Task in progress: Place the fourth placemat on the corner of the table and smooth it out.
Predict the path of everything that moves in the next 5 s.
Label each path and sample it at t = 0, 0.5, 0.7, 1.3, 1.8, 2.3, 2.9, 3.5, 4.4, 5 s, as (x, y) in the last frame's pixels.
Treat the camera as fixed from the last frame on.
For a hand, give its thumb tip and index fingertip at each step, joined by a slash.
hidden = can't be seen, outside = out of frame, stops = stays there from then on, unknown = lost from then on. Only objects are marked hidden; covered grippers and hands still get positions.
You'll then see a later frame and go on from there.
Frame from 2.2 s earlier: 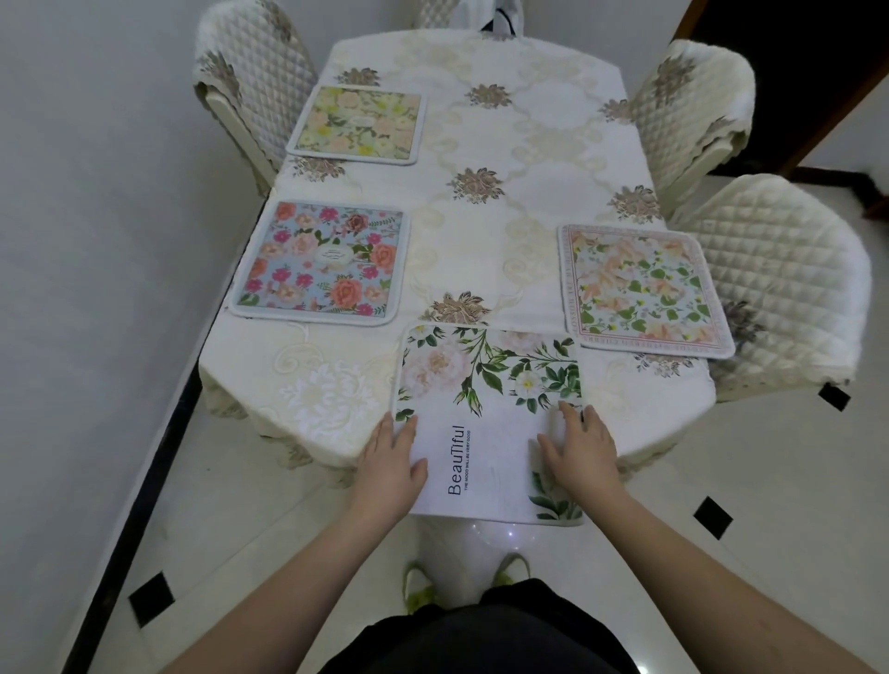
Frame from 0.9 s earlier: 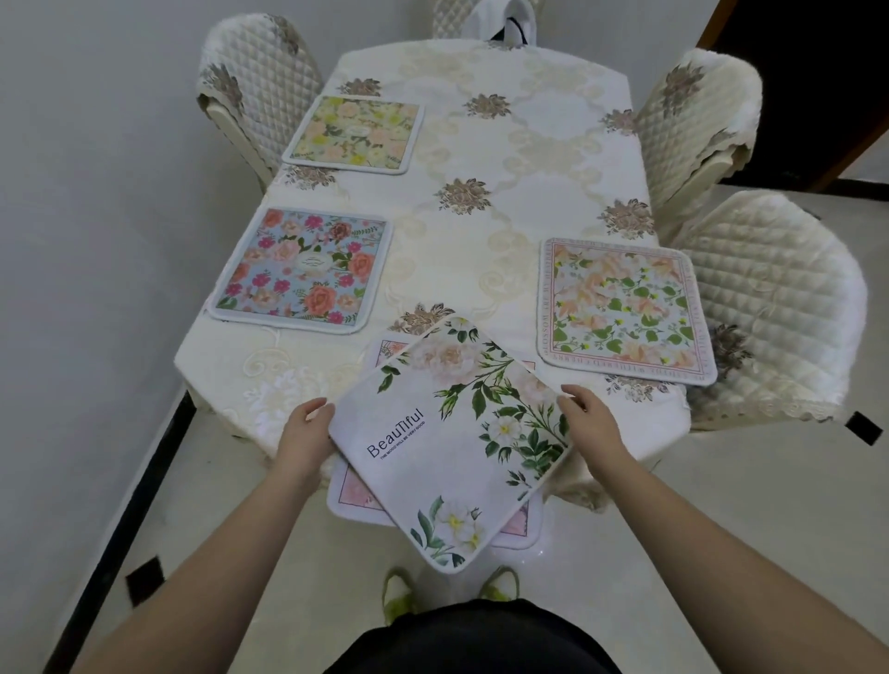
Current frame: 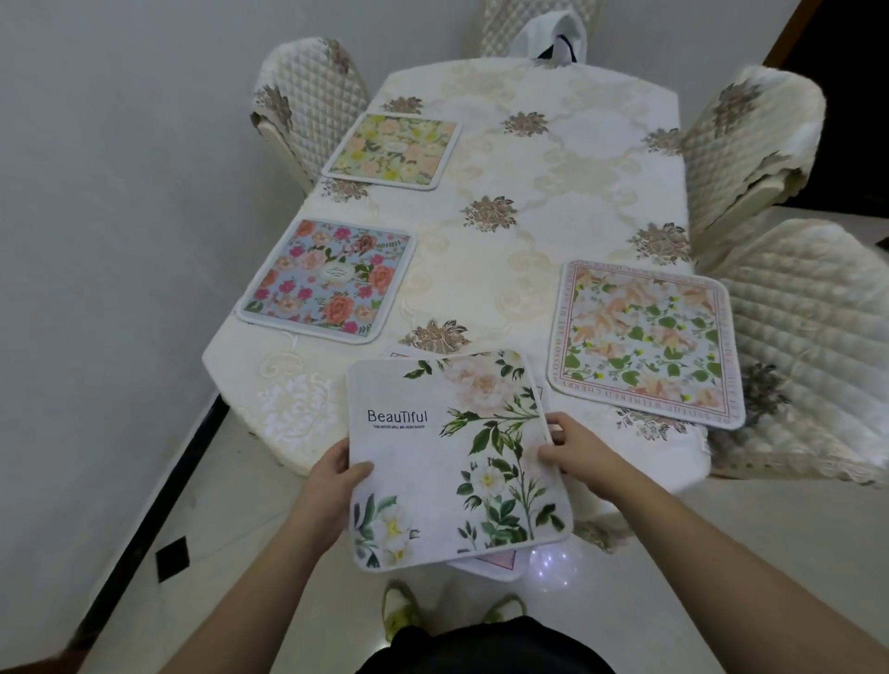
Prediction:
white floral placemat with 'Beautiful' text: (456, 456) (458, 449) (467, 446) (609, 552) outside outside outside outside outside outside
left hand: (370, 469)/(368, 443) (377, 445)/(373, 405) (384, 424)/(384, 380) (519, 463)/(539, 420) outside/(863, 631) outside outside outside outside outside
right hand: (538, 455)/(534, 429) (534, 474)/(547, 437) (550, 490)/(577, 449) (736, 670)/(791, 661) outside outside outside outside outside outside

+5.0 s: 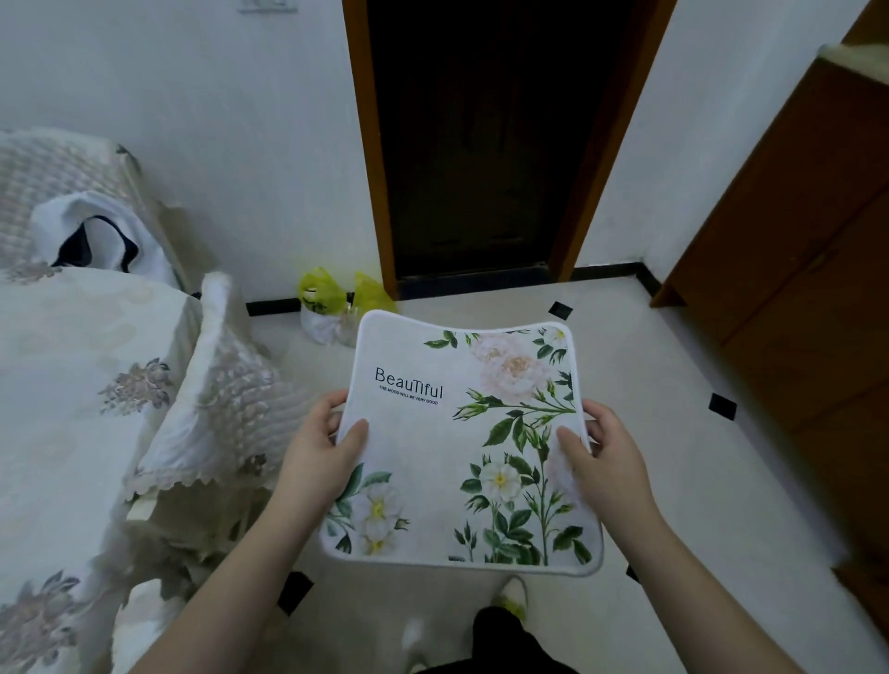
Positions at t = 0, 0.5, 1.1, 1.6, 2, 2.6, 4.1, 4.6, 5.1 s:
white floral placemat with 'Beautiful' text: (464, 441) (468, 331) (362, 266) (321, 232) (309, 202) (245, 199) (89, 266) (77, 336) (46, 419)
left hand: (362, 423)/(359, 400) (385, 324)/(379, 303) (288, 266)/(279, 249) (248, 224)/(239, 217) (244, 201)/(234, 190) (184, 200)/(172, 194) (61, 286)/(28, 286) (43, 373)/(23, 385) outside
right hand: (561, 427)/(569, 404) (540, 307)/(545, 286) (419, 233)/(420, 216) (372, 200)/(373, 184) (350, 169)/(350, 156) (279, 165)/(273, 151) (86, 226)/(65, 225) (68, 285)/(48, 288) (49, 353)/(54, 354)

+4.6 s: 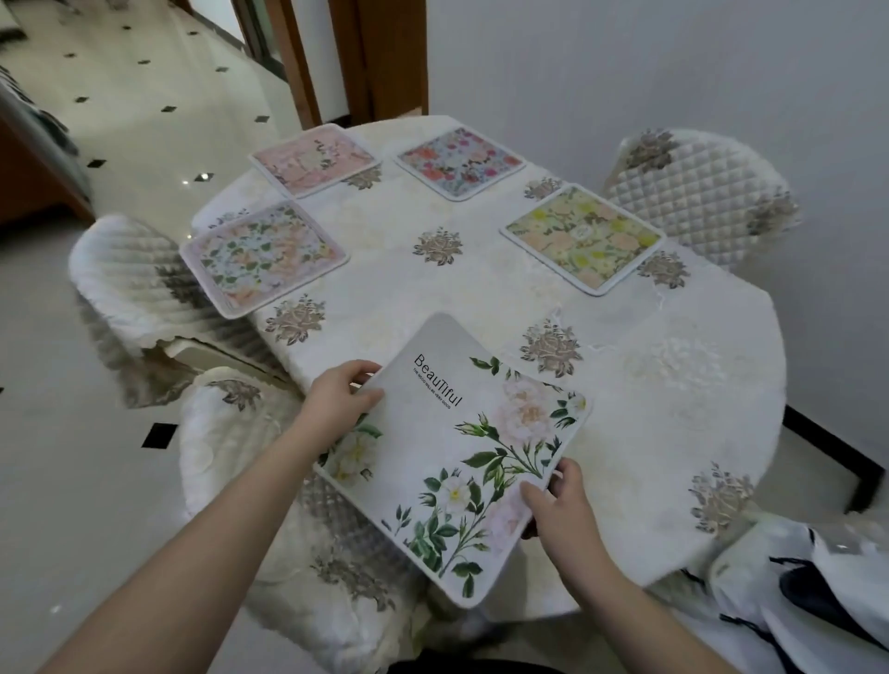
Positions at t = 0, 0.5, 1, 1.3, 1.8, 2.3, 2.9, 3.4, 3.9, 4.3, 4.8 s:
white floral placemat with 'Beautiful' text: (450, 447) (403, 383) (410, 379) stops
left hand: (379, 390)/(380, 373) (350, 334)/(347, 324) (352, 324)/(351, 319) (351, 327)/(348, 316) (420, 417)/(407, 399) (414, 422)/(388, 394) (385, 404)/(366, 385) (375, 401)/(351, 380) (341, 390)/(305, 380) (361, 367)/(339, 343) (362, 359)/(337, 341)
right hand: (526, 484)/(538, 464) (458, 419)/(460, 423) (468, 415)/(468, 423) (469, 410)/(472, 433) (422, 403)/(416, 383) (462, 377)/(460, 351) (404, 388)/(391, 358) (383, 383)/(375, 363) (434, 341)/(438, 314) (361, 361)/(350, 339) (391, 333)/(388, 309)

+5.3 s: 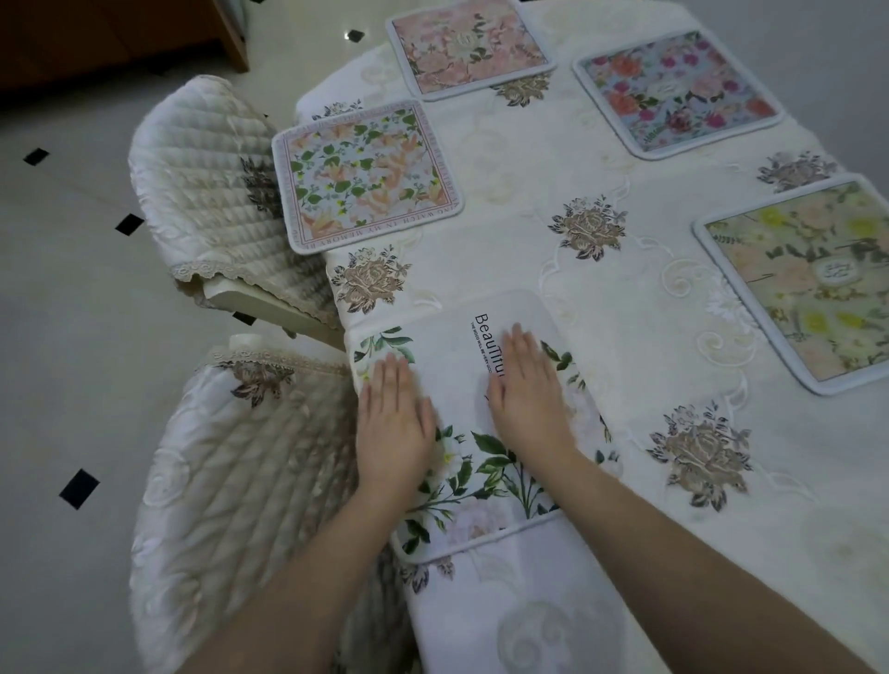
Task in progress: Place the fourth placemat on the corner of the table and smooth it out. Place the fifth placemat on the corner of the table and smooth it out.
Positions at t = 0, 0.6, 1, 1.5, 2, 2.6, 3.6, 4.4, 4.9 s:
left hand: (419, 396)/(395, 360) (423, 487)/(403, 432) (401, 513)/(376, 468) outside/(327, 581) outside outside outside outside outside
right hand: (499, 372)/(510, 335) (551, 457)/(560, 417) (584, 477)/(601, 439) (517, 571)/(525, 538) outside outside outside outside outside

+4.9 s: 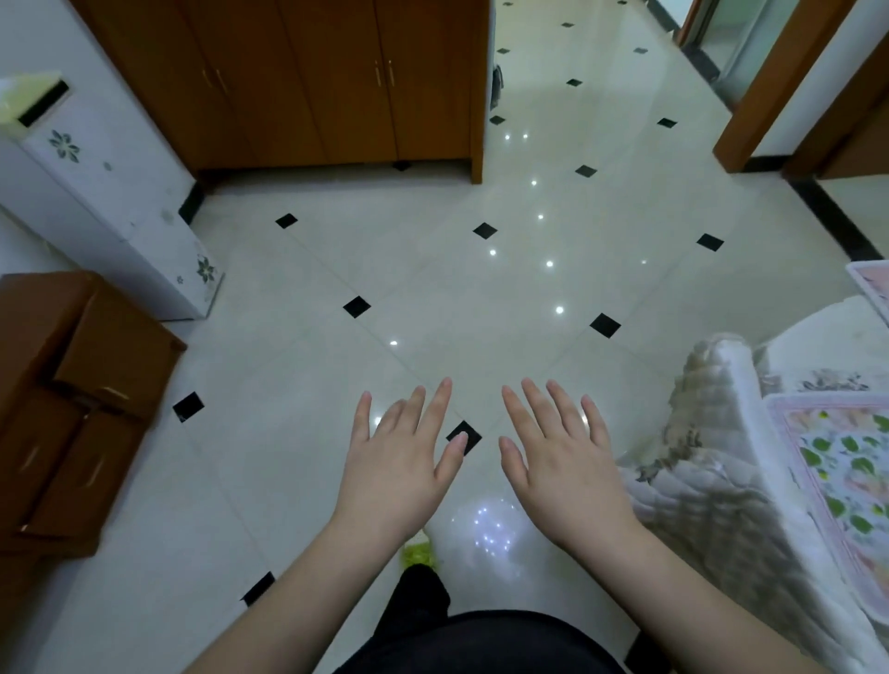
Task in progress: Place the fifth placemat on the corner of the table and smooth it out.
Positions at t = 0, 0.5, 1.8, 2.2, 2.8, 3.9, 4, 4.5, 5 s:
left hand: (459, 434)/(442, 373) (447, 280)/(449, 248) (668, 106)/(675, 108) (723, 97)/(735, 100) (853, 101)/(876, 98) outside outside outside outside
right hand: (508, 437)/(511, 394) (486, 285)/(499, 258) (677, 125)/(696, 120) (725, 120)/(749, 119) (859, 128)/outside outside outside outside outside

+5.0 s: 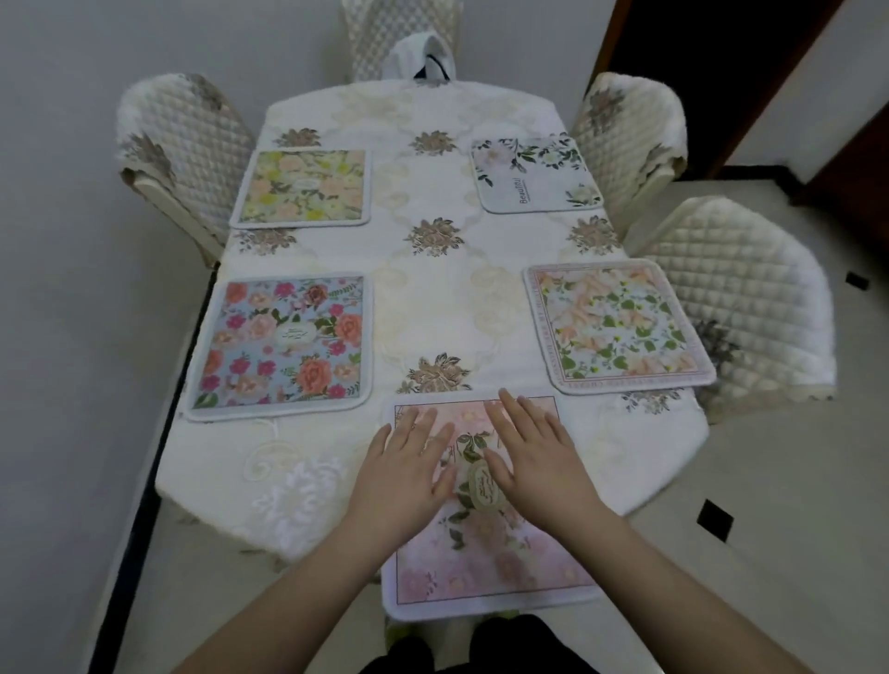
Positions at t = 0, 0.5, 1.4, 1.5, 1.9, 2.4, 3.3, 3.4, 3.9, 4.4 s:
pink rose placemat: (483, 489) (483, 489) (483, 489) (483, 489) (485, 498) (482, 513) outside outside outside outside
left hand: (452, 461)/(448, 418) (474, 464)/(475, 427) (448, 483)/(441, 445) (444, 479)/(439, 445) (391, 459)/(383, 434) (387, 480)/(389, 455) (669, 557)/(665, 521) (744, 602)/(742, 567) outside outside
right hand: (487, 445)/(490, 396) (503, 465)/(510, 423) (526, 480)/(546, 443) (537, 471)/(552, 440) (574, 461)/(590, 443) (571, 491)/(573, 471) outside outside outside outside

